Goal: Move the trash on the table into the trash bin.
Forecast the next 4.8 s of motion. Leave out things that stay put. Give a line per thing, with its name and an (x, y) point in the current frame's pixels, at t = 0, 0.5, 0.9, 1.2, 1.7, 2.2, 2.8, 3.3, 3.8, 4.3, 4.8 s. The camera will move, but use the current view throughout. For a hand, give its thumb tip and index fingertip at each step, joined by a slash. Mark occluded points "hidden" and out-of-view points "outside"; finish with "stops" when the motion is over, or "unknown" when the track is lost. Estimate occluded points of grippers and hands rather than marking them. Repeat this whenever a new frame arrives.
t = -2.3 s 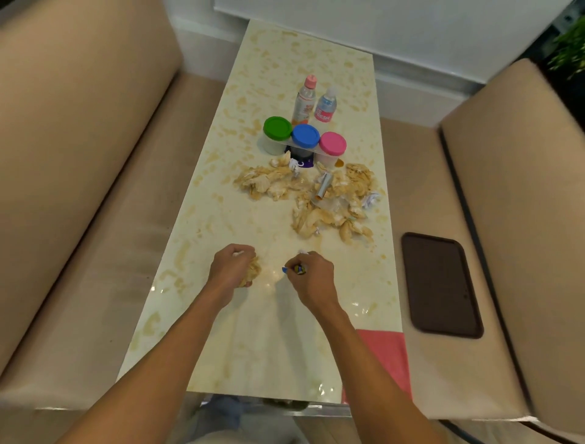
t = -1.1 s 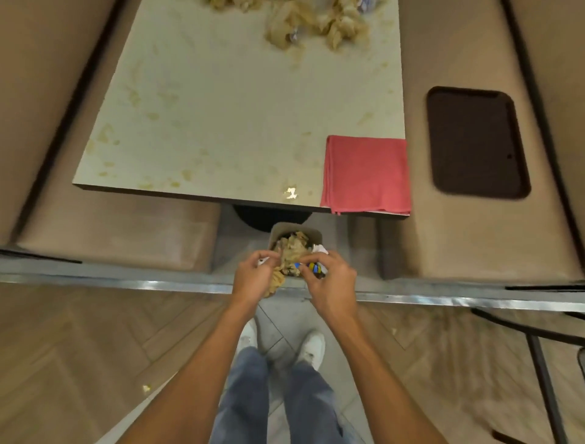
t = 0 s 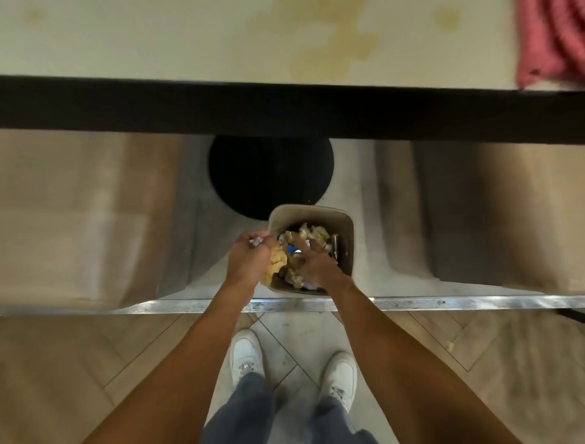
stained tissue wad: (275, 261) (311, 252) (319, 258) (319, 258) hidden hidden hidden hidden hidden hidden hidden
left hand: (270, 236)/(267, 233) (321, 262)/(306, 228) (322, 267)/(309, 233) (317, 284)/(314, 250) unknown
right hand: (300, 270)/(293, 234) (340, 256)/(333, 237) (343, 260)/(337, 236) (357, 276)/(343, 237) unknown

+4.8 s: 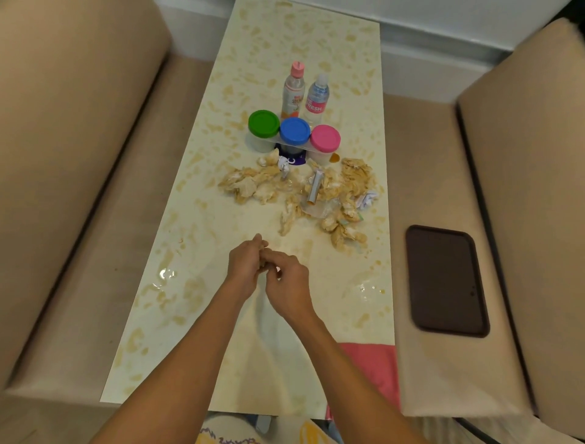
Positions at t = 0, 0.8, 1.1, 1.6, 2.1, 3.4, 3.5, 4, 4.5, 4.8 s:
crumpled stained tissue: (264, 258) (248, 261) (261, 266) (275, 274) (270, 274) (282, 274) (281, 275) (277, 278) stops
twisted stained tissue: (289, 217) (283, 249) (271, 259) (277, 268) (271, 268) hidden hidden hidden hidden hidden
small stained tissue ball: (329, 223) (329, 223) (329, 223) (329, 223) (333, 219) (286, 263) (285, 264) (281, 266) stops
brown soaked tissue: (346, 236) (346, 236) (346, 236) (346, 236) (346, 236) (344, 237) (346, 236) (330, 240) (332, 246) (326, 248)
left hand: (260, 238)/(268, 246) (246, 245)/(255, 249) (262, 250)/(269, 250) (272, 253)/(280, 257) (270, 252)/(276, 260) (284, 248)/(286, 257) (283, 249)/(285, 259) (281, 251)/(282, 260) stops
right hand: (275, 267)/(258, 254) (289, 255)/(281, 249) (274, 260)/(274, 252) (310, 260)/(303, 244) (330, 239)/(330, 218) (347, 251)/(345, 235) (353, 246)/(358, 231) (323, 246)/(333, 240) (331, 258)/(345, 236) (316, 258)/(319, 239)

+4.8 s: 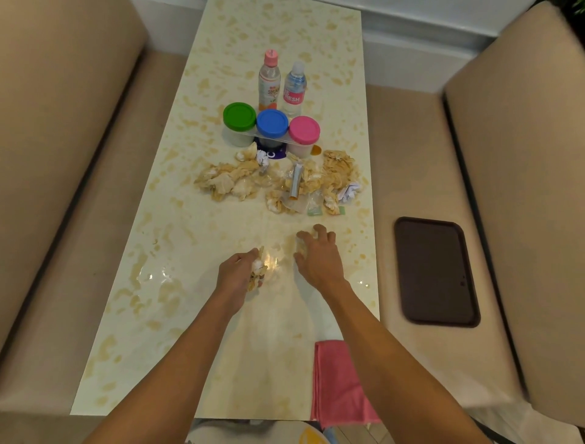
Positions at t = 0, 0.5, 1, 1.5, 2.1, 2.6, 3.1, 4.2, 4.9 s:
crumpled stained tissue: (255, 277) (256, 274) (256, 272) (256, 274) (275, 292) (295, 391) outside (259, 383) (273, 365)
small stained tissue ball: (258, 265) (259, 263) (259, 260) (259, 261) (279, 284) (298, 391) outside (261, 382) (273, 364)
brown soaked tissue: (308, 244) (320, 251) (332, 204) (333, 213) (332, 276) (338, 390) outside (278, 363) (283, 366)
small stained tissue: (331, 205) (331, 205) (331, 199) (334, 209) (339, 274) (349, 393) outside (279, 360) hidden
clear plastic wrapper with green and pink label: (314, 208) (314, 208) (314, 208) (320, 229) (331, 224) stops
left hand: (258, 250)/(259, 260) (258, 249)/(260, 259) (260, 245)/(261, 255) (259, 247)/(260, 257) (280, 267)/(280, 276) (296, 368)/(297, 372) outside (260, 368)/(257, 371) (276, 360)/(268, 350)
right hand: (297, 254)/(300, 234) (319, 257)/(316, 249) (330, 210)/(328, 188) (329, 220)/(329, 211) (324, 272)/(328, 265) (332, 386)/(334, 377) outside (271, 370)/(282, 356) (287, 377)/(287, 359)

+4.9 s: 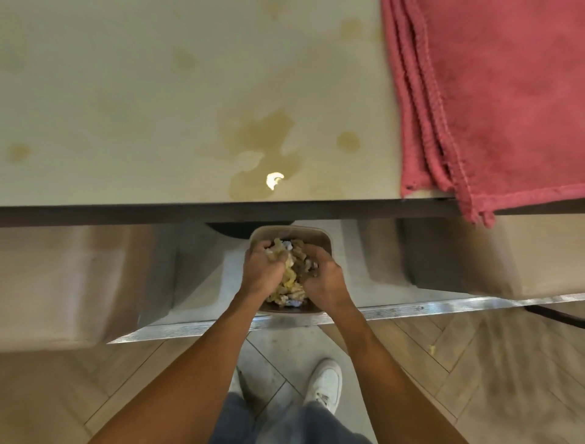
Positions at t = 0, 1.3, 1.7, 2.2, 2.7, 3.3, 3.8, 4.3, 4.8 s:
left hand: (284, 251)/(272, 241) (270, 432)/(296, 342) unknown
right hand: (306, 274)/(304, 249) outside/(450, 338) unknown

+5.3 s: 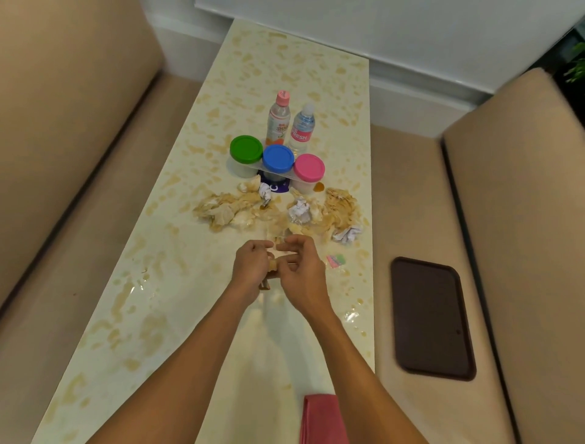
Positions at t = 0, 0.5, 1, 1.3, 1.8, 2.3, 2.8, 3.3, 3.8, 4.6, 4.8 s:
silver stick wrapper: (266, 273) (257, 277) (269, 273) (263, 280) (252, 282) (251, 288) (259, 287) (246, 294) (237, 299) (235, 300) (228, 301)
stained tissue scrap: (274, 261) (265, 266) (274, 263) (267, 271) (262, 269) (259, 276) hidden hidden hidden hidden hidden
pale crumpled tissue: (296, 230) (292, 236) (278, 246) (268, 256) (262, 261) (259, 270) hidden hidden hidden hidden hidden
crumpled stained tissue: hidden hidden (316, 216) (316, 216) (311, 216) (309, 227) (268, 265) (252, 280) (242, 283) (240, 282) (233, 284)
clear plastic wrapper with green and pink label: (335, 261) (335, 261) (335, 261) (335, 261) (335, 261) (335, 261) (335, 261) (335, 261) (316, 263) (290, 257) (283, 258)
left hand: (258, 249)/(273, 246) (261, 249)/(266, 246) (264, 243)/(274, 241) (259, 243)/(270, 251) (266, 246)/(267, 252) (259, 245)/(267, 255) (260, 241)/(273, 254) (256, 252)/(258, 269) (247, 252)/(249, 267) (244, 252)/(246, 267) (237, 254)/(239, 267)
right hand: (285, 260)/(288, 241) (295, 242)/(294, 232) (279, 248)/(285, 241) (295, 263)/(277, 248) (314, 230)/(310, 211) (307, 236)/(306, 222) (272, 272)/(272, 254) (293, 269)/(299, 248) (262, 276)/(289, 262) (295, 253)/(295, 244) (259, 262)/(280, 247)

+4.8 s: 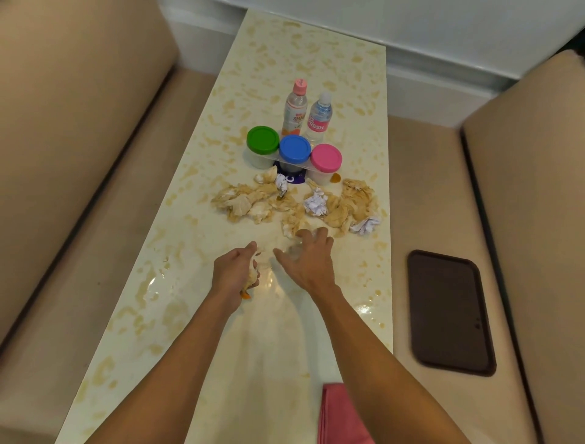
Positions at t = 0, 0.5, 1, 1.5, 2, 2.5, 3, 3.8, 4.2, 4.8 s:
silver stick wrapper: (247, 290) (245, 289) (242, 286) (239, 290) (241, 316) (268, 430) outside outside (235, 428) (243, 421)
crumpled stained tissue: (252, 273) (249, 271) (247, 268) (245, 273) (250, 302) (282, 425) outside outside (248, 419) (257, 412)
clear plastic wrapper with green and pink label: (300, 249) (293, 254) (288, 231) (280, 251) (271, 372) outside hidden outside (275, 427) (273, 441)
crumpled stained tissue: (293, 222) (293, 222) (292, 224) (289, 248) (295, 297) (321, 439) outside (282, 433) (268, 389) hidden
left hand: (256, 244)/(257, 257) (252, 242)/(254, 256) (250, 240)/(252, 254) (250, 244)/(251, 259) (257, 263)/(258, 280) (286, 370)/(288, 381) outside (258, 413)/(257, 423) (251, 393)/(251, 401) (258, 386)/(258, 394)
right hand: (277, 252)/(297, 237) (300, 263)/(295, 252) (291, 229)/(292, 211) (293, 255)/(285, 243) (297, 293)/(297, 277) (319, 416)/(320, 395) outside (280, 434)/(285, 422) (266, 388)/(274, 375) (273, 401)/(274, 378)

